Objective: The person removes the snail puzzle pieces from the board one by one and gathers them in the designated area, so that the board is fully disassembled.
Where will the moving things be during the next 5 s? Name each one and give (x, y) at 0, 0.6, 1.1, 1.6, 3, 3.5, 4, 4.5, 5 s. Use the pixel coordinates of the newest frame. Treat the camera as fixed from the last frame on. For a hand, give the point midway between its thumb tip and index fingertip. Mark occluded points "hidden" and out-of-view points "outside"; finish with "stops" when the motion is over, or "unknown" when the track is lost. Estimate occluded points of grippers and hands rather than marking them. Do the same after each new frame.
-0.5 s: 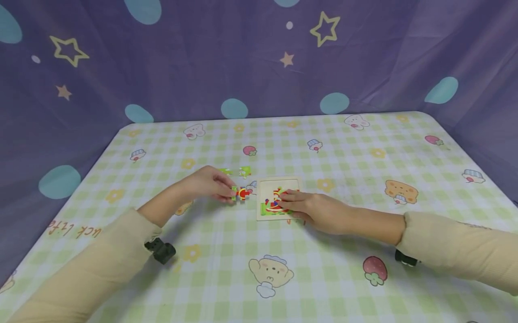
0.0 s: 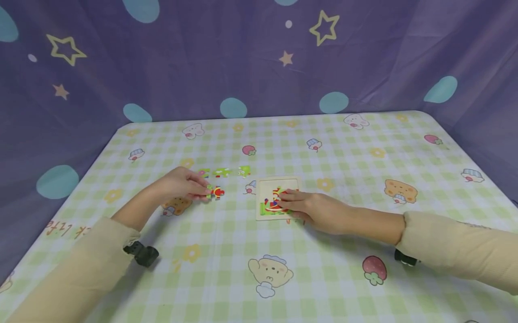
red and green snail puzzle piece: (216, 192) (201, 189) stops
left hand: (204, 189) (190, 187) (190, 186) (191, 188) (206, 179) (258, 188) (273, 191) stops

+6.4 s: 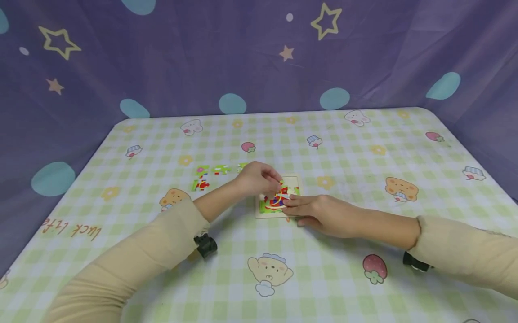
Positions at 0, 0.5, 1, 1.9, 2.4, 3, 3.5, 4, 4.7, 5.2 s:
multicolored snail shell spiral puzzle piece: (277, 193) (272, 190) (246, 185) (221, 186) stops
left hand: (275, 186) (266, 182) (236, 177) (214, 179) (215, 185) (221, 180) (255, 187) (280, 198) (281, 194) (283, 191)

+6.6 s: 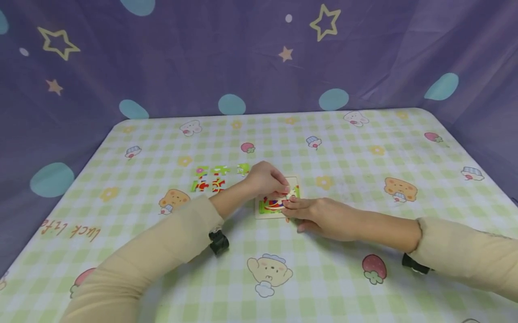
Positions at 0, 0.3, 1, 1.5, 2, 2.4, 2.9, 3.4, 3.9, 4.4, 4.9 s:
green, white and red puzzle piece: (293, 191) (293, 191) (292, 189) (263, 158) (240, 175) (240, 185) stops
left hand: (282, 189) (282, 189) (281, 184) (253, 154) (231, 169) (230, 180) (233, 180) (233, 180) (233, 181) (241, 180) (263, 200)

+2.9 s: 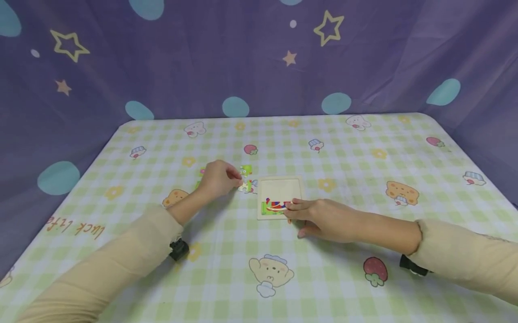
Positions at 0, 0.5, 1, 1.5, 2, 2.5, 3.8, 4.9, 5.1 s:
green corner puzzle piece: (267, 208) (267, 208) (267, 208) (267, 208) (267, 208) (267, 209) (268, 207) (226, 205) (216, 206)
left hand: (236, 180) (236, 181) (236, 182) (244, 181) (265, 201) (266, 201) (263, 201) (218, 199) (208, 199)

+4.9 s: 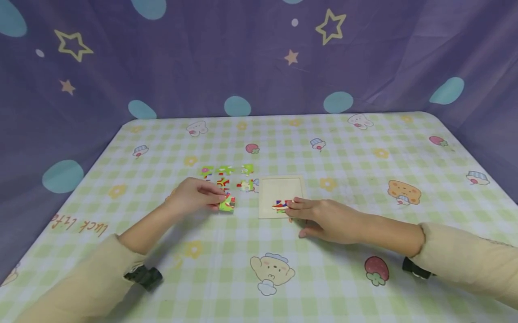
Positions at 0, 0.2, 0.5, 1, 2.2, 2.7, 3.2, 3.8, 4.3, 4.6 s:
green corner puzzle piece: (227, 204) (217, 205) (205, 204) (197, 202) stops
left hand: (220, 198) (210, 198) (198, 198) (190, 198) (215, 186) (267, 198) (275, 206) stops

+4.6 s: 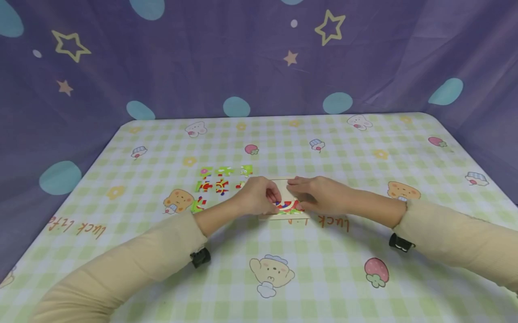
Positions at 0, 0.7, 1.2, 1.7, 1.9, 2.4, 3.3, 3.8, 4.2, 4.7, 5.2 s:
red and blue striped puzzle piece: (283, 207) (284, 208) (286, 208) (270, 206) (260, 206) (234, 202) (221, 203) stops
left hand: (273, 208) (273, 208) (277, 208) (263, 202) (252, 203) (224, 198) (211, 200) (211, 201) (223, 194) (266, 195) (287, 202)

